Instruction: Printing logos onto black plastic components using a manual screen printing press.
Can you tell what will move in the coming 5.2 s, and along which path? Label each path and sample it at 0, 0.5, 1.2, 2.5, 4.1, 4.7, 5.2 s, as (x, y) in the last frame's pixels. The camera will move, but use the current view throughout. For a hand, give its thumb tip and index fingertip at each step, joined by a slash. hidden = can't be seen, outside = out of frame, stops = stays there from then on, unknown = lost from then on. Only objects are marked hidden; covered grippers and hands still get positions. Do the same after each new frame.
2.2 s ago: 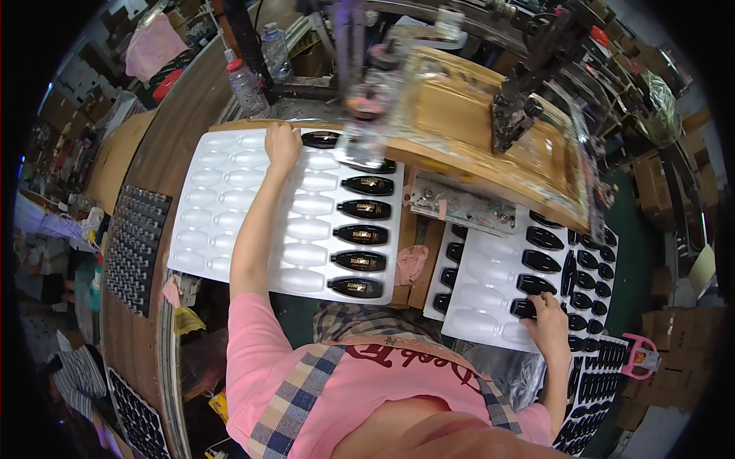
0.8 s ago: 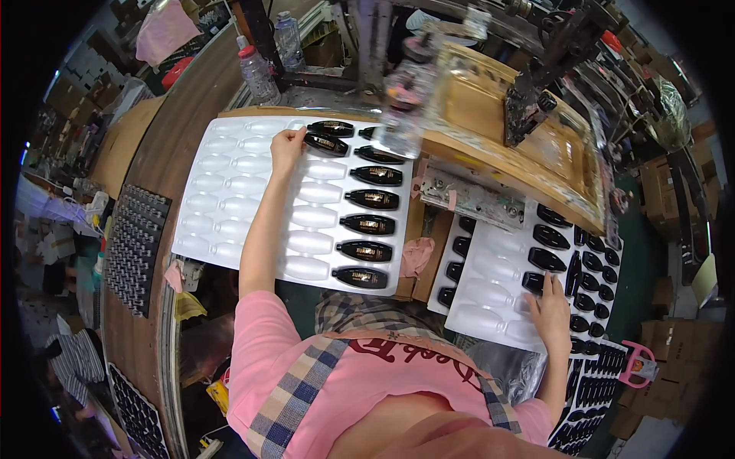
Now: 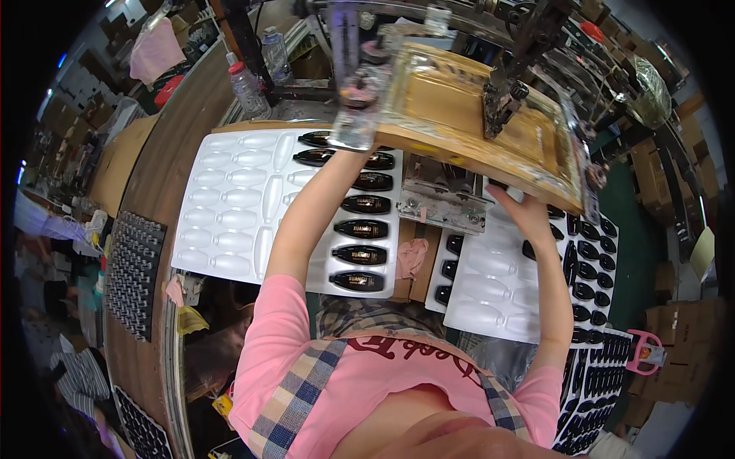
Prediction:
black oval plastic shell: (455, 171) (313, 167) (313, 178) stops
black oval plastic shell: (514, 193) hidden hidden (312, 199) (302, 200) stops
black oval plastic shell: (532, 249) (532, 249) (553, 229) hidden (305, 222) (283, 223) (283, 223)
black oval plastic shell: (554, 232) (554, 232) (554, 232) (550, 229) hidden (461, 174) (332, 181)
black oval plastic shell: (555, 211) (555, 211) (555, 211) (555, 211) (544, 211) (533, 203) (463, 179)
left hand: (430, 102)/(434, 96) (285, 153)/(286, 149) (393, 137)/(390, 123) (297, 174)/(293, 167) (284, 209)/(275, 223) (434, 126)/(430, 120) (303, 158)/(306, 157)
right hand: (489, 193)/(501, 168) (522, 208)/(530, 189) (546, 248)/(560, 227) (548, 240)/(558, 222) (551, 222)/(557, 198) (525, 218)/(536, 195) (462, 193)/(475, 165)

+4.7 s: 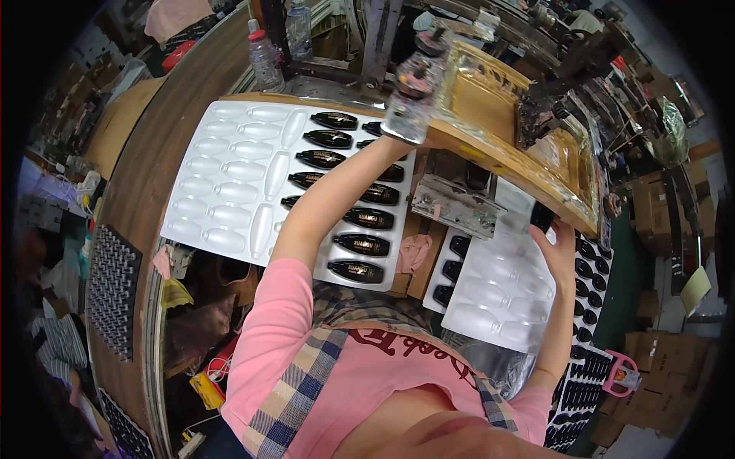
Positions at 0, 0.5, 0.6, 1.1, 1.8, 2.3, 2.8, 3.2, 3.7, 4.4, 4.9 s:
black oval plastic shell: (477, 177) (348, 165) (316, 191) (305, 230) stops
black oval plastic shell: (542, 216) (479, 182) (479, 181) (478, 179) (478, 176) (321, 181) (287, 241) (295, 257) (302, 258) stops
black oval plastic shell: hidden hidden hidden hidden (538, 211) (484, 177) hidden hidden hidden (476, 178) (376, 142)
black oval plastic shell: hidden hidden hidden hidden hidden hidden hidden hidden (576, 241) (568, 237) (501, 186)
left hand: (456, 124)/(453, 118) (319, 137)/(322, 136) (287, 168)/(289, 168) (278, 218)/(275, 217) (457, 121)/(452, 113) (292, 159)/(295, 152) (257, 230)/(258, 223) (269, 247)/(269, 244) (263, 246)/(260, 240) (429, 138)/(434, 128) (433, 96)/(434, 94)
right hand: (532, 229)/(545, 208) (476, 196)/(491, 170) (506, 197)/(515, 180) (549, 211)/(559, 197) (528, 219)/(539, 201) (475, 187)/(485, 170) (504, 174)/(515, 162) (518, 194)/(524, 179) (587, 228)/(595, 217) (575, 233)/(581, 222) (494, 196)/(505, 177)

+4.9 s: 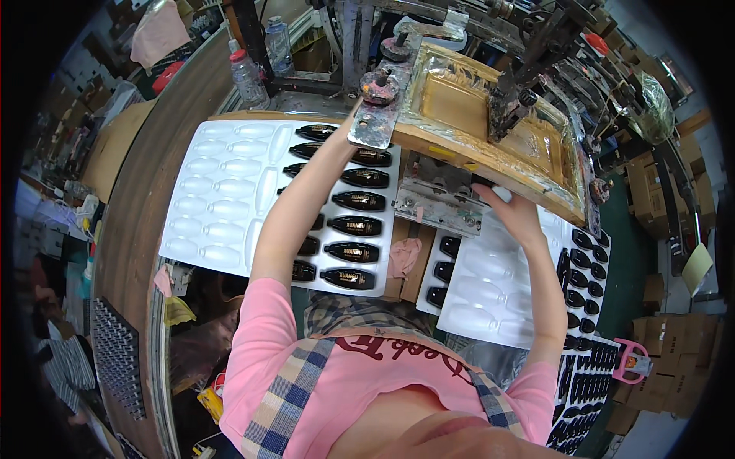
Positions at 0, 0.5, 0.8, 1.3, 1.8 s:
black oval plastic shell: (354, 151) (272, 139) (270, 135) (276, 138) (283, 127)
black oval plastic shell: (482, 182) (457, 175) stops
left hand: (407, 100)/(408, 98) (252, 122)/(252, 135) (247, 129)/(247, 144) (262, 141)/(256, 154) (291, 134)/(286, 135)
right hand: (477, 193)/(486, 172) (508, 215)/(521, 194) (549, 242)/(562, 219) (556, 274)/(569, 264) (564, 278)/(583, 260)

